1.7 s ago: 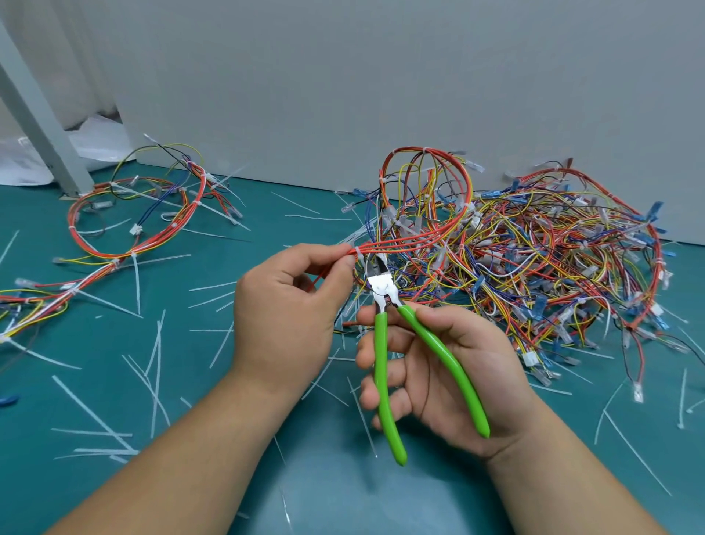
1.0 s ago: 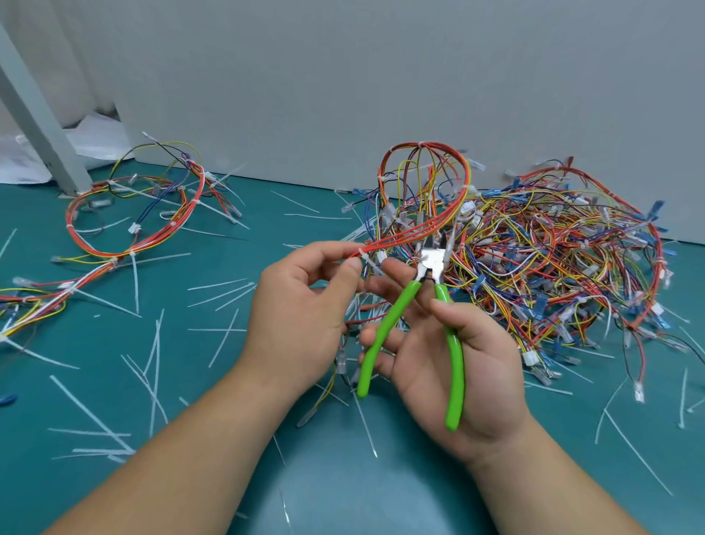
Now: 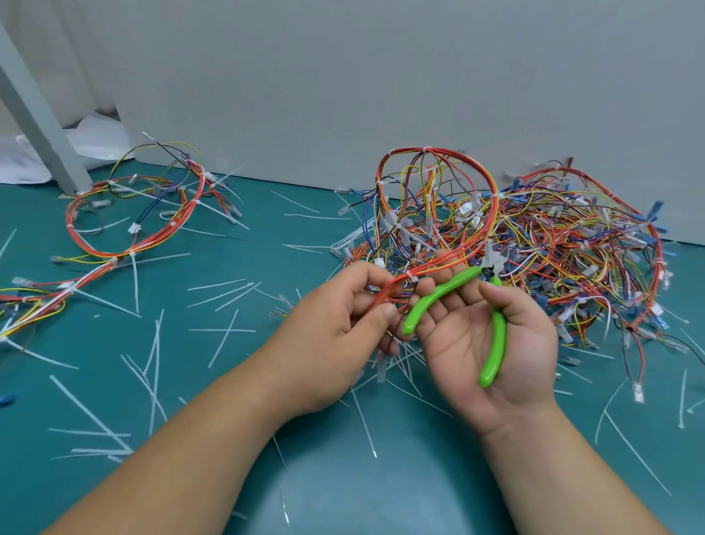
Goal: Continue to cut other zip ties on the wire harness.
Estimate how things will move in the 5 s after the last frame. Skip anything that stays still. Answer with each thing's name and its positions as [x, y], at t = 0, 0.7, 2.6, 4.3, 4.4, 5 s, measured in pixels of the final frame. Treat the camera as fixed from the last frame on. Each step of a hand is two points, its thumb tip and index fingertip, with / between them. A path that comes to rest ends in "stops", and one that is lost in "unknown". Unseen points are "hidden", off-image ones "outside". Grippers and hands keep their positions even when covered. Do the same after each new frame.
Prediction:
green-handled wire cutters: [478, 291] [485, 290] [510, 77] [460, 257] [461, 255] [330, 360]
red and yellow wire harness: [424, 259] [426, 262] [373, 207] [333, 54] [366, 118] [311, 36]
left hand: [391, 308]/[403, 295] [403, 295]/[402, 323] [352, 252]/[350, 285] outside/[365, 33] [370, 65]/[405, 109] outside
right hand: [473, 281]/[445, 262] [492, 271]/[439, 253] [471, 126]/[447, 76] [435, 256]/[430, 225] [437, 253]/[424, 221] [334, 373]/[299, 338]

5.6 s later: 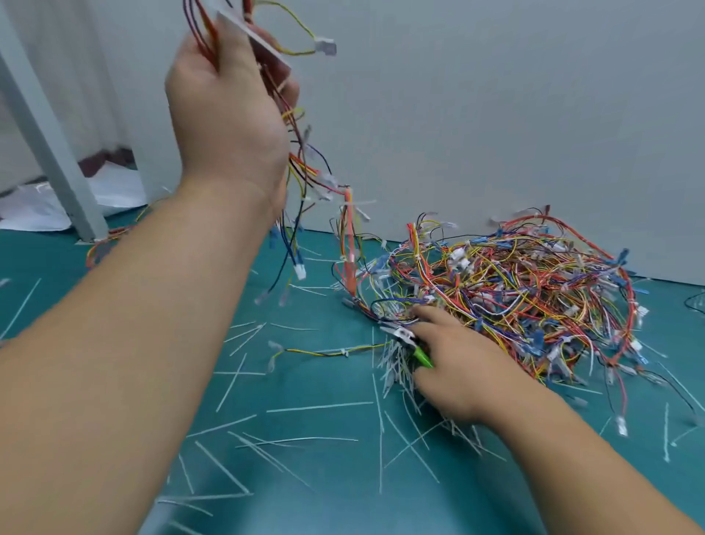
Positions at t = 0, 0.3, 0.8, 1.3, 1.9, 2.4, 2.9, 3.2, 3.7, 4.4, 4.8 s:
green-handled wire cutters: [416, 351] [398, 362] [531, 317] [482, 364] [395, 331] [419, 322] [418, 322] [424, 321] [383, 339] [415, 325] [410, 328]
red and yellow wire harness: [284, 110] [301, 147] [362, 242] [312, 276] [343, 279] [366, 281] [369, 284] [363, 283] [339, 276] [354, 274] [360, 276]
left hand: [226, 28]/[265, 55] [265, 91]/[298, 109] [362, 208]/[371, 235] [293, 250]/[312, 272] [349, 279]/[345, 298] [366, 297]/[377, 306] [365, 292]/[373, 318] [362, 290]/[372, 307] [350, 274]/[358, 287] [364, 293]/[372, 290] [368, 301]/[380, 296]
right hand: [418, 371]/[403, 338] [400, 380]/[374, 337] [500, 309]/[506, 271] [480, 359]/[392, 362] [391, 358]/[355, 308] [404, 351]/[385, 290] [392, 357]/[396, 282] [398, 355]/[407, 278] [381, 347]/[343, 326] [427, 306]/[357, 308] [415, 309]/[358, 307]

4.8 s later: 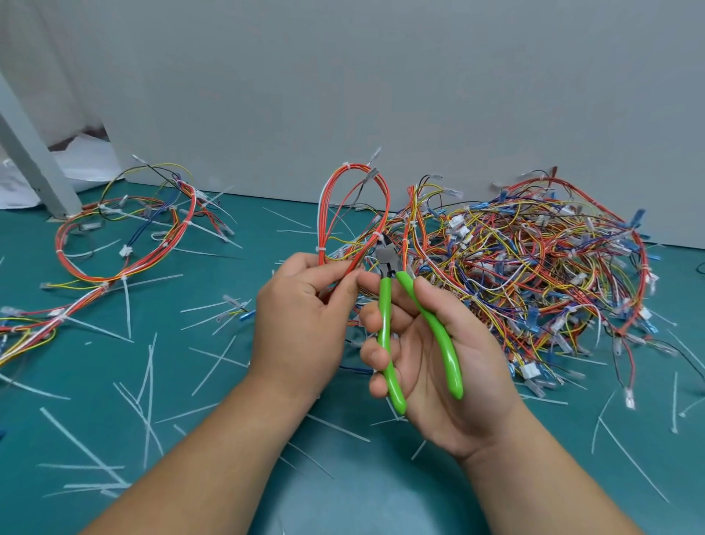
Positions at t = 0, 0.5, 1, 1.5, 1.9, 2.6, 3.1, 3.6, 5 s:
green-handled wire cutters: [401, 300] [402, 299] [438, 273] [499, 259] [460, 269] [482, 273] [422, 316] [526, 264] [461, 313]
red and yellow wire harness: [347, 245] [348, 249] [374, 245] [377, 244] [372, 243] [361, 242] [337, 252] [363, 248] [372, 295]
left hand: [356, 273]/[369, 267] [356, 272]/[362, 269] [384, 295]/[381, 255] [381, 294]/[378, 280] [372, 277]/[364, 278] [309, 248]/[314, 242] [295, 243]/[297, 249] [320, 255]/[323, 241] [319, 282]/[350, 261]
right hand: [406, 278]/[344, 279] [402, 283]/[354, 279] [428, 273]/[398, 249] [510, 250]/[447, 222] [469, 262]/[412, 234] [483, 270]/[408, 238] [435, 331]/[366, 288] [540, 261]/[499, 232] [471, 304]/[404, 302]

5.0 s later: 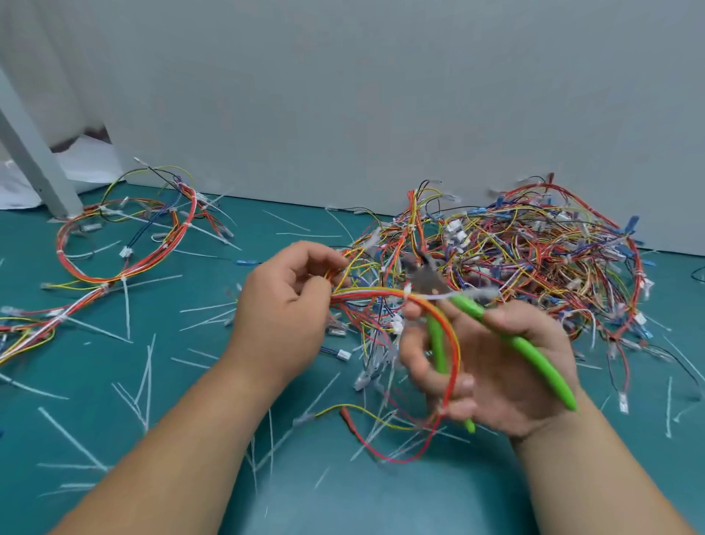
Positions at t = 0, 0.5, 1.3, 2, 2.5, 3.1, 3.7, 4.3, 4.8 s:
green-handled wire cutters: [456, 317] [433, 314] [440, 310] [486, 294] [430, 311] [515, 283] [457, 302] [428, 326] [481, 297]
red and yellow wire harness: [369, 298] [373, 380] [325, 324] [329, 294] [317, 285] [293, 277] [308, 306] [339, 327] [331, 315]
left hand: [317, 285]/[348, 264] [355, 336]/[397, 322] [337, 276]/[348, 295] [318, 230]/[337, 228] [296, 222]/[316, 217] [263, 210]/[271, 217] [290, 236]/[307, 236] [347, 239]/[357, 263] [356, 288]/[349, 258]
right hand: [466, 307]/[401, 305] [438, 310]/[369, 283] [441, 326]/[380, 276] [494, 282]/[445, 249] [437, 316]/[367, 276] [520, 280]/[475, 234] [451, 314]/[396, 270] [415, 354]/[376, 271] [483, 289]/[431, 256]

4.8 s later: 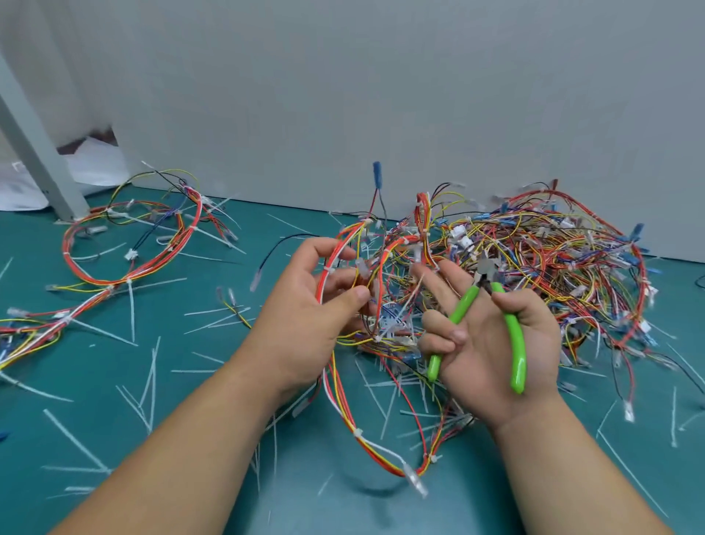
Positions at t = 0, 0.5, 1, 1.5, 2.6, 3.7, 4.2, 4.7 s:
green-handled wire cutters: [486, 303] [538, 295] [459, 312] [544, 291] [441, 316] [443, 320] [433, 318] [413, 331]
red and yellow wire harness: [336, 320] [326, 310] [332, 315] [243, 263] [338, 279] [350, 299] [349, 318] [357, 325]
left hand: [361, 294]/[354, 263] [339, 255]/[329, 252] [364, 294]/[338, 270] [188, 196]/[203, 195] [338, 266]/[299, 199] [359, 294]/[340, 220] [376, 290]/[379, 256] [354, 266]/[393, 286]
right hand: [488, 296]/[436, 262] [543, 287]/[495, 239] [444, 323]/[410, 264] [524, 281]/[500, 241] [401, 321]/[398, 279] [429, 332]/[395, 276] [415, 323]/[380, 280] [395, 341]/[355, 281]

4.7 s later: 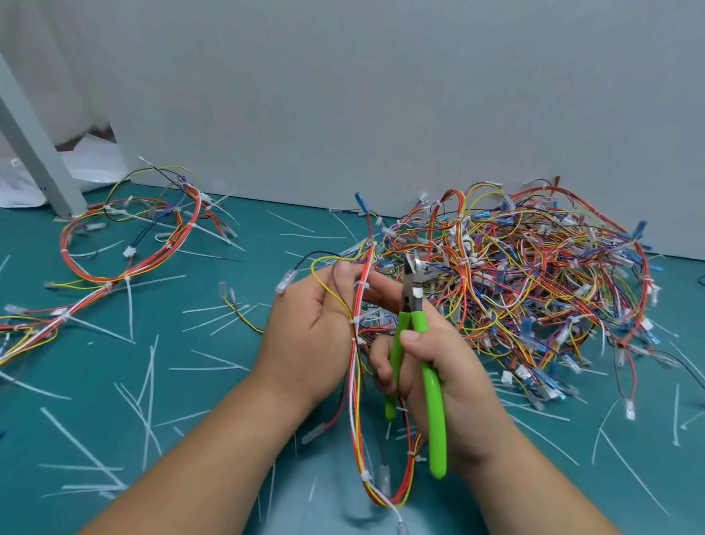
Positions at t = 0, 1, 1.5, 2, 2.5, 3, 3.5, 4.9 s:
green-handled wire cutters: [413, 329] [422, 325] [440, 316] [426, 317] [396, 329] [386, 324] [387, 322] [383, 331]
red and yellow wire harness: [357, 322] [363, 331] [358, 320] [360, 323] [354, 316] [355, 312] [360, 319] [352, 307]
left hand: [354, 263]/[393, 283] [375, 297]/[389, 312] [362, 278]/[369, 280] [356, 271]/[365, 280] [349, 259]/[361, 271] [351, 257]/[364, 261] [362, 265]/[373, 271] [351, 261]/[362, 253]
right hand: [395, 339]/[355, 278] [404, 343]/[377, 271] [427, 334]/[396, 259] [403, 332]/[377, 275] [368, 359]/[361, 301] [358, 341]/[357, 291] [361, 335]/[366, 281] [357, 349]/[351, 303]

